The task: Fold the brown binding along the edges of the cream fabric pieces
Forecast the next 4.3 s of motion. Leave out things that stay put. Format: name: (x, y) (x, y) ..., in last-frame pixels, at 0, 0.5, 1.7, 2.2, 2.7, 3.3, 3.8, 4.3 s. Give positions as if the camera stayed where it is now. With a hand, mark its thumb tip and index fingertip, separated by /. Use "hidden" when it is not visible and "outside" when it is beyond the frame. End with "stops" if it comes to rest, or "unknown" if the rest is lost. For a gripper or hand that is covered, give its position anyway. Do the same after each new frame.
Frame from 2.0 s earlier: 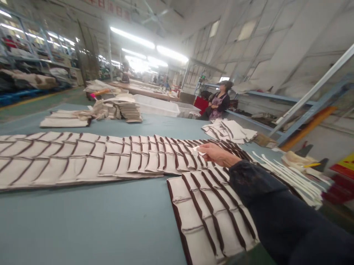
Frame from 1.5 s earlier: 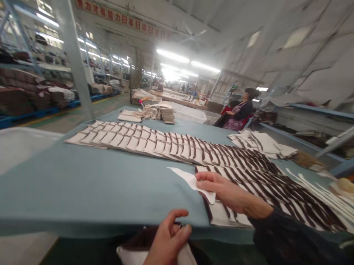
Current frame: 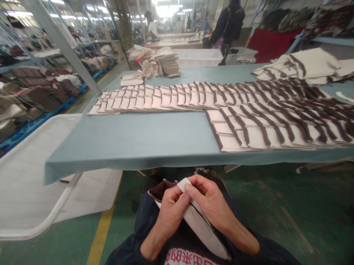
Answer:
white fabric strip: (195, 203) (193, 186) (191, 196) (191, 197) (190, 197) (188, 197) (188, 198) (182, 206)
cream fabric piece with brown binding: (192, 219) (190, 216) (178, 203) (178, 205) (177, 206) (177, 206) (179, 209) (181, 212)
left hand: (193, 190)/(198, 195) (181, 196)/(177, 197) (175, 191)/(180, 198) (176, 192)/(181, 196) (174, 193)/(180, 197) (176, 193)/(179, 198) (176, 195)/(178, 200) (175, 198)/(177, 205)
right hand: (184, 185)/(181, 190) (192, 178)/(191, 187) (179, 189)/(178, 196) (180, 189)/(179, 194) (180, 190)/(177, 193) (179, 190)/(176, 192) (179, 191)/(179, 191) (177, 194)/(179, 197)

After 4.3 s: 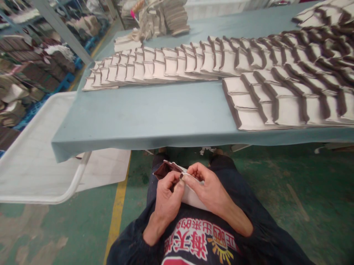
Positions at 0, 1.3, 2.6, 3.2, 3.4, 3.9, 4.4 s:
white fabric strip: (191, 187) (191, 190) (201, 208) (202, 208) (203, 210) (209, 216) (211, 225)
cream fabric piece with brown binding: (189, 193) (189, 198) (191, 188) (190, 192) (192, 193) (192, 193) (197, 202)
left hand: (183, 179)/(185, 186) (186, 179)/(184, 193) (193, 177)/(187, 181) (189, 182)/(196, 183) (188, 187)/(199, 184) (188, 175)/(196, 179) (206, 196)/(191, 200)
right hand: (185, 176)/(187, 178) (188, 175)/(186, 175) (196, 179)/(202, 184) (200, 180)/(202, 186) (203, 182)/(204, 187) (206, 182)/(209, 190) (208, 187)/(210, 197)

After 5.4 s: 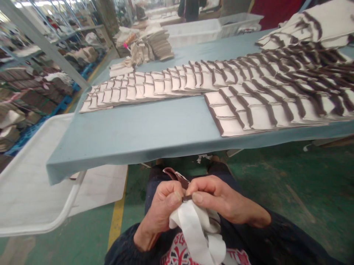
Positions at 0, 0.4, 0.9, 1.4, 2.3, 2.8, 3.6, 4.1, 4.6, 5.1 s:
white fabric strip: (195, 236) (195, 232) (187, 192) (182, 181) (209, 172) (201, 214) (188, 189) (193, 195) (200, 203) (207, 213)
cream fabric piece with brown binding: (188, 211) (197, 208) (187, 200) (177, 188) (166, 174) (178, 186) (180, 192) (176, 181) (171, 189) (186, 196)
left hand: (178, 193)/(173, 204) (189, 195)/(168, 204) (170, 169)/(164, 184) (170, 169)/(162, 186) (181, 178)/(173, 196) (188, 184)/(183, 203) (175, 177)/(169, 194) (182, 184)/(178, 202) (206, 207)/(198, 222) (195, 202)/(186, 214)
right hand: (188, 198)/(190, 207) (189, 189)/(186, 197) (181, 174)/(178, 171) (182, 174)/(181, 174) (169, 180)/(168, 181) (176, 195)/(177, 195) (183, 195)/(181, 177) (183, 192)/(188, 199) unknown

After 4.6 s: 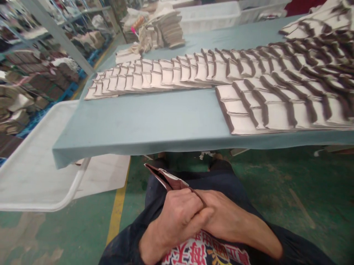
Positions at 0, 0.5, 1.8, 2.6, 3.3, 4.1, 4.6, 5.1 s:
white fabric strip: (204, 202) (212, 213) (238, 238) (170, 222) (169, 200) (167, 205) stops
cream fabric piece with brown binding: (174, 184) (189, 193) (202, 200) (191, 202) (202, 206) (197, 208) (195, 206) (195, 204)
left hand: (210, 206)/(201, 220) (199, 200)/(188, 211) (229, 225)/(213, 234) (154, 183)/(151, 195) (191, 167)/(197, 162) (195, 169)/(191, 174) (193, 169)/(192, 170) (190, 169)/(189, 170)

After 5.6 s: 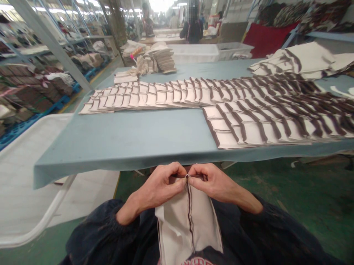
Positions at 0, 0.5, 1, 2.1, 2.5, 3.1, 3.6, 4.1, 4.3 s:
white fabric strip: (164, 219) (165, 220) (170, 228) (172, 243) (170, 245) (166, 242) (167, 258) hidden hidden
cream fabric piece with brown binding: (188, 217) (188, 216) (188, 217) (192, 222) (190, 222) (183, 219) (179, 220) (178, 220) (176, 223)
left hand: (183, 181)/(183, 184) (183, 179)/(185, 181) (183, 179)/(187, 182) (176, 197)/(190, 188) (172, 186)/(183, 181) (190, 185)/(179, 200) (199, 178)/(179, 199) (188, 177)/(169, 193) (188, 184)/(168, 196)
right hand: (188, 179)/(192, 185) (188, 178)/(193, 185) (188, 179)/(193, 185) (186, 179)/(185, 192) (184, 184)/(192, 193) (190, 189)/(192, 194) (191, 182)/(196, 187) (187, 187)/(192, 195) (189, 189)/(187, 196)

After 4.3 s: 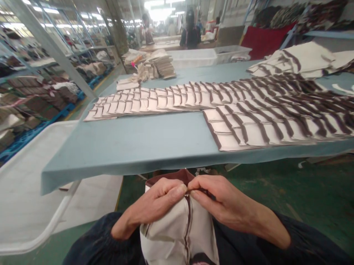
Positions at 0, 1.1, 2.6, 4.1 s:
cream fabric piece with brown binding: (179, 227) (190, 227) (196, 236) (191, 223)
left hand: (189, 187)/(170, 200) (198, 200)/(185, 212) (201, 193)/(191, 212) (189, 181)/(189, 195)
right hand: (190, 192)/(189, 199) (199, 191)/(203, 207) (190, 173)/(185, 193) (193, 186)/(195, 189)

